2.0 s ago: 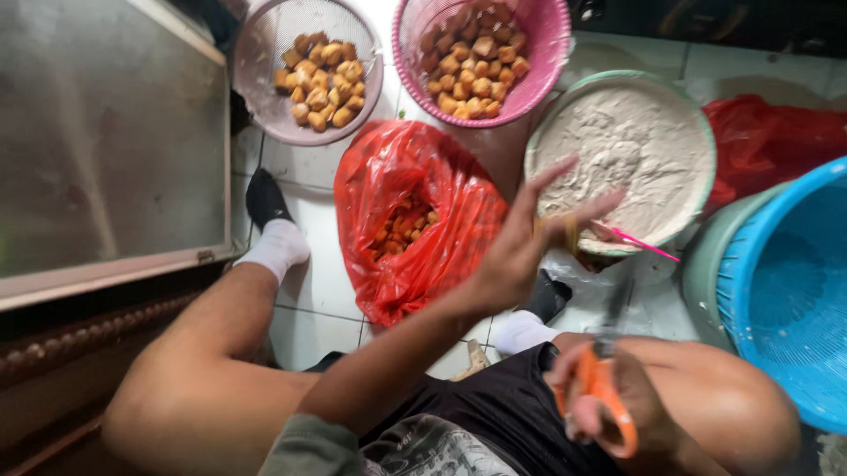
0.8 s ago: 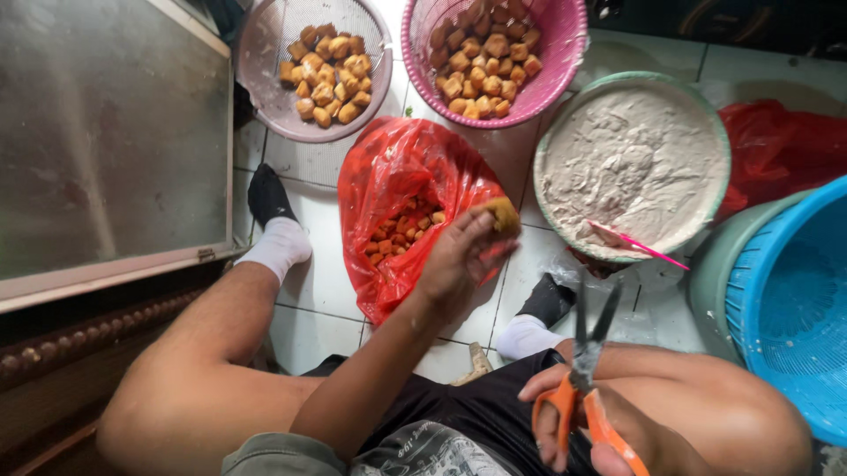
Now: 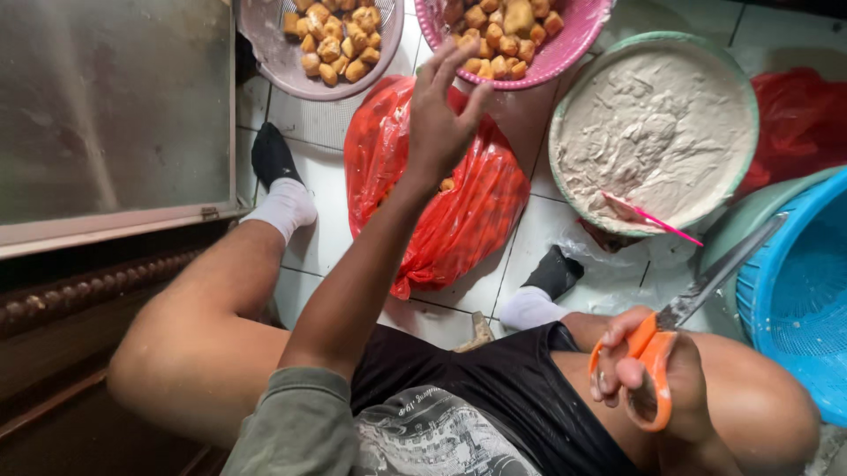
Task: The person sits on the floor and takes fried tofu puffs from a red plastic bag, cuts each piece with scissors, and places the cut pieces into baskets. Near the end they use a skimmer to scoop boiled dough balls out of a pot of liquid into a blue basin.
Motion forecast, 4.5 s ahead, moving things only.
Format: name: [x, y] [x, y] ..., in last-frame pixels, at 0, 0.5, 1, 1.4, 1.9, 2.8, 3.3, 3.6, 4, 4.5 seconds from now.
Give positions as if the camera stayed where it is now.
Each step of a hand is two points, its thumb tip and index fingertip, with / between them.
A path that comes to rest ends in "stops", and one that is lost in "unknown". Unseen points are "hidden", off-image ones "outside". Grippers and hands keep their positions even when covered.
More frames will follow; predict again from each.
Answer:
orange-handled scissors: [666, 319] [653, 305] [654, 300] [653, 306] [634, 302] [613, 352] [585, 369] [618, 329] [670, 304] [649, 312]
fried tofu puff: [519, 16] [550, 20] [550, 20] [550, 20] hidden hidden hidden hidden hidden hidden
fried tofu puff: hidden hidden hidden hidden [502, 216] [549, 220] [558, 275] [569, 122] hidden hidden
fried tofu puff: hidden hidden hidden hidden [482, 211] [502, 228] [506, 273] [543, 174] [593, 293] [573, 242]
left hand: [481, 105]/[469, 80] [455, 232]/[453, 192] [469, 231]/[472, 219] [440, 231]/[418, 196] [481, 229]/[491, 204] [527, 227]/[538, 221] [544, 289]/[547, 275] [543, 150]/[567, 149] [599, 275]/[625, 273] [557, 241]/[568, 235]
right hand: [634, 373]/[612, 343] [623, 339]/[606, 327] [621, 338]/[611, 322] [620, 351]/[610, 332] [575, 335]/[583, 311] [622, 380]/[551, 350] [627, 439]/[547, 402] [616, 404]/[578, 365] [591, 321]/[604, 293] [610, 362]/[577, 295]

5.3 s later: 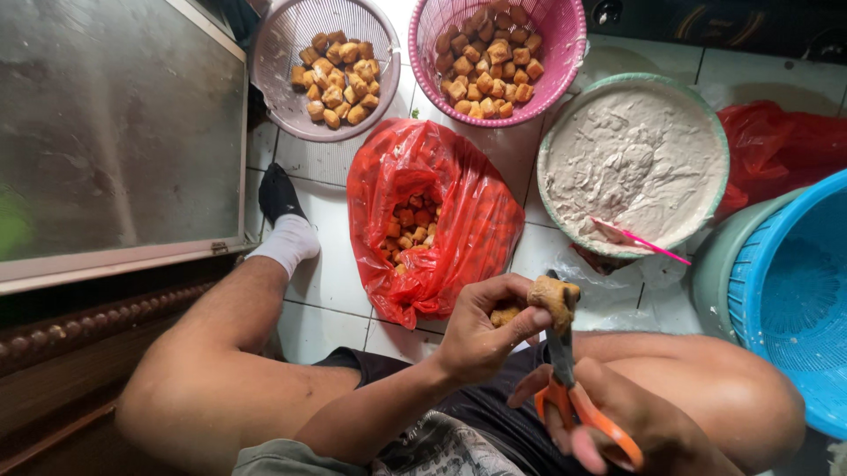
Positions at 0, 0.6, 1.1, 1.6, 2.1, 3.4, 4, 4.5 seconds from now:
orange-handled scissors: [562, 374] [562, 351] [580, 321] [551, 361] [592, 317] [587, 301] [644, 286] [676, 301]
fried tofu puff: [553, 299] [535, 285] hidden hidden hidden hidden hidden hidden
fried tofu puff: [504, 315] [511, 322] [414, 137] [523, 232] [519, 194] hidden hidden hidden
fried tofu puff: hidden hidden hidden hidden hidden hidden [559, 267] [584, 265]
fried tofu puff: hidden hidden hidden hidden hidden hidden [551, 287] [530, 269]
left hand: [546, 316]/[546, 307] [503, 291]/[541, 279] [395, 113]/[413, 116] [511, 233]/[530, 197] [522, 192]/[516, 156] [413, 260]/[406, 249] [586, 272]/[573, 264] [570, 261]/[577, 257]
right hand: [574, 413]/[528, 397] [558, 399]/[530, 376] [570, 368]/[546, 341] [597, 412]/[516, 385] [571, 366]/[555, 348] [556, 344]/[552, 330] [590, 308]/[583, 298] [618, 325]/[601, 298]

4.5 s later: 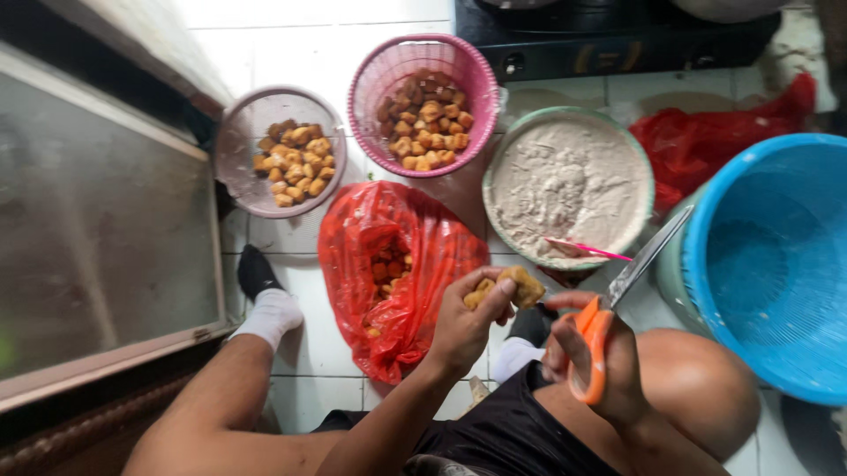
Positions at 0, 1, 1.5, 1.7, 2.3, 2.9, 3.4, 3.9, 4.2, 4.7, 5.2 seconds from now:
orange-handled scissors: [607, 301] [527, 376] [515, 364] [519, 362] [537, 324] [634, 301] [530, 378] [589, 335] [591, 319] [531, 362] [579, 340]
fried tofu puff: [523, 286] [503, 312] [489, 306] [490, 306] [414, 246] hidden hidden hidden hidden hidden hidden
fried tofu puff: [478, 299] [459, 319] [455, 328] [443, 311] [420, 278] [565, 313] [475, 263] [528, 294] hidden hidden hidden
fried tofu puff: hidden hidden hidden hidden hidden [521, 314] [503, 307] [488, 302] [505, 210] [510, 258] [457, 149]
left hand: [509, 285]/[518, 280] [497, 312]/[504, 308] [488, 325]/[498, 308] [465, 319]/[496, 299] [397, 247]/[415, 240] [552, 324]/[539, 296] [457, 268]/[474, 261] [517, 285]/[522, 288] [483, 197]/[509, 179] [496, 258]/[511, 240] [450, 178]/[431, 166]
right hand: [562, 334]/[548, 313] [555, 443]/[493, 419] [501, 423]/[502, 390] [511, 420]/[504, 393] [522, 376]/[515, 364] [580, 325]/[588, 318] [562, 444]/[491, 408] [587, 394]/[559, 371] [592, 375]/[551, 346] [561, 410]/[505, 396] [572, 393]/[559, 375]

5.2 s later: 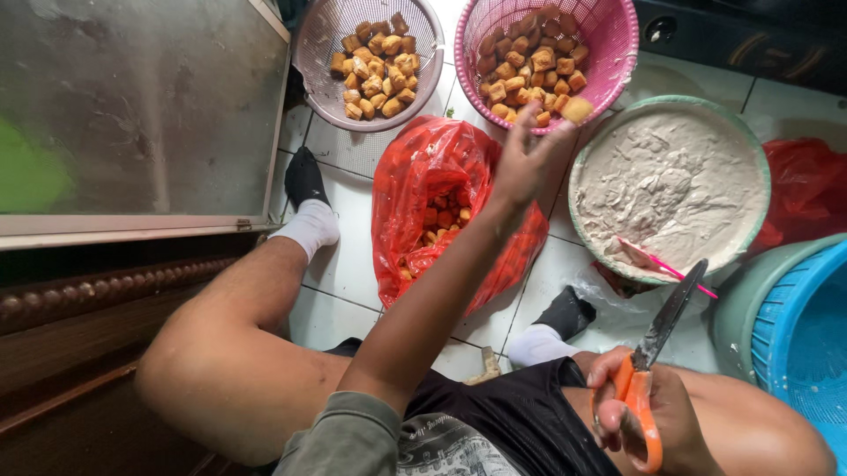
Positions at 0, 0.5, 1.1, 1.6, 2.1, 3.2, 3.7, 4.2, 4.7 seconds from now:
orange-handled scissors: [642, 360] [628, 365] [694, 355] [672, 358] [606, 390] [622, 381] [620, 371] [614, 356] [622, 358]
fried tofu puff: hidden hidden hidden [467, 209] [577, 237] hidden hidden hidden hidden
fried tofu puff: hidden hidden hidden hidden [549, 276] [629, 234] [643, 309] [607, 297] [395, 88]
left hand: [557, 142]/[535, 121] [432, 254]/[431, 242] [430, 250]/[418, 245] [484, 203]/[477, 213] [564, 235]/[591, 234] [615, 231]/[624, 188] [640, 324]/[650, 247] [590, 293]/[617, 267] [411, 130]/[394, 114]
right hand: [618, 410]/[603, 385] [584, 406]/[587, 381] [643, 390]/[637, 365] [630, 397]/[619, 364] [652, 472]/[550, 390] [676, 475]/[562, 394] [592, 422]/[581, 398] [579, 394]/[581, 381] [582, 386]/[585, 370]

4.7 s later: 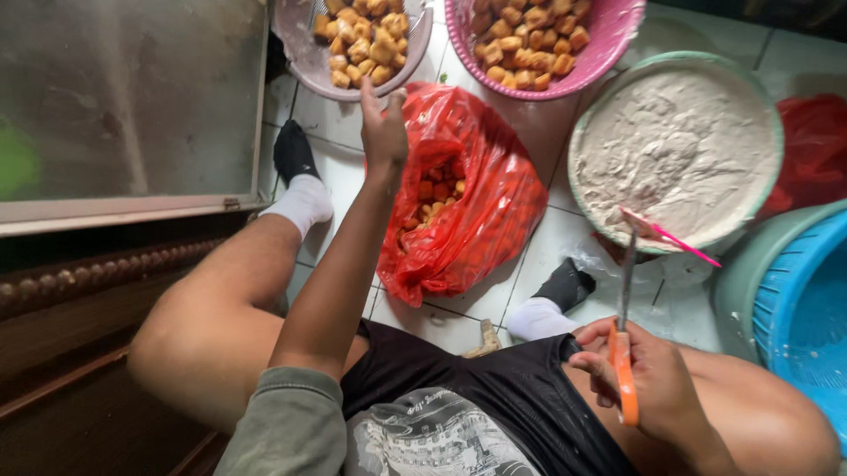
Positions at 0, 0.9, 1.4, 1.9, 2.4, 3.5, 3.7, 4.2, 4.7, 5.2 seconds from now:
orange-handled scissors: [621, 331] [614, 338] [618, 342] [718, 331] [698, 325] [600, 364] [636, 345] [607, 354] [612, 366] [708, 321]
fried tofu puff: hidden hidden hidden [631, 318] [617, 314] [586, 274] [581, 221] hidden hidden hidden
fried tofu puff: hidden hidden hidden [584, 300] [570, 293] [543, 282] [541, 234] [590, 195] [614, 286] hidden
left hand: [402, 97]/[383, 79] [457, 249]/[458, 234] [448, 209]/[448, 204] [609, 314]/[622, 287] [612, 326]/[611, 280] [584, 290]/[585, 277] [579, 229]/[583, 210] [570, 200]/[614, 154] [598, 299]/[625, 239] [524, 77]/[500, 43]
right hand: [579, 359]/[582, 343] [572, 366]/[578, 349] [575, 366]/[582, 350] [646, 340]/[650, 341] [631, 344]/[635, 316] [617, 427]/[561, 385] [614, 410]/[593, 383] [672, 445]/[556, 370] [644, 440]/[560, 384] [678, 374]/[651, 343]

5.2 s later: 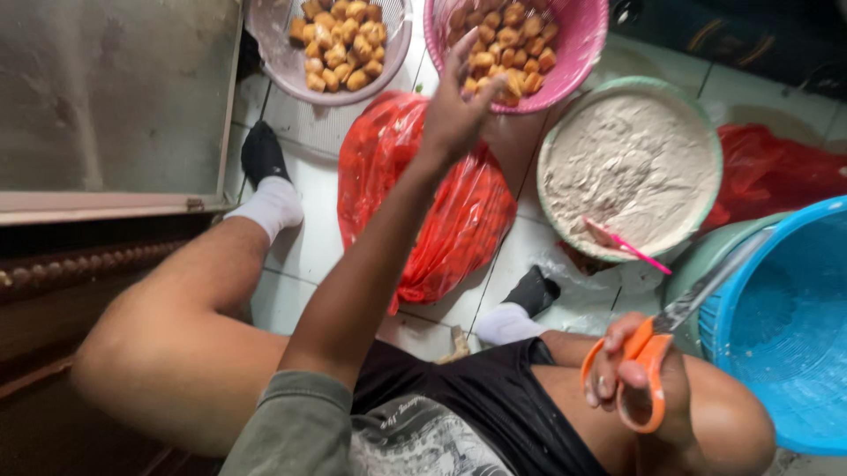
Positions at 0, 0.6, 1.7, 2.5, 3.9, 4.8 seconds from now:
orange-handled scissors: [663, 323] [657, 321] [635, 315] [619, 316] [613, 324] [563, 352]
fried tofu puff: hidden hidden hidden [559, 313] [548, 146] hidden
fried tofu puff: hidden hidden hidden [543, 250] [506, 163] [550, 233]
left hand: [497, 92]/[475, 58] [416, 260]/[407, 241] [396, 202]/[386, 204] [562, 248]/[568, 250] [531, 156]/[538, 151] [546, 240]/[573, 232]
right hand: [638, 372]/[613, 345] [628, 359]/[610, 338] [604, 350]/[588, 333] [568, 334]/[570, 321] [589, 374]/[573, 352] [614, 428]/[513, 372]

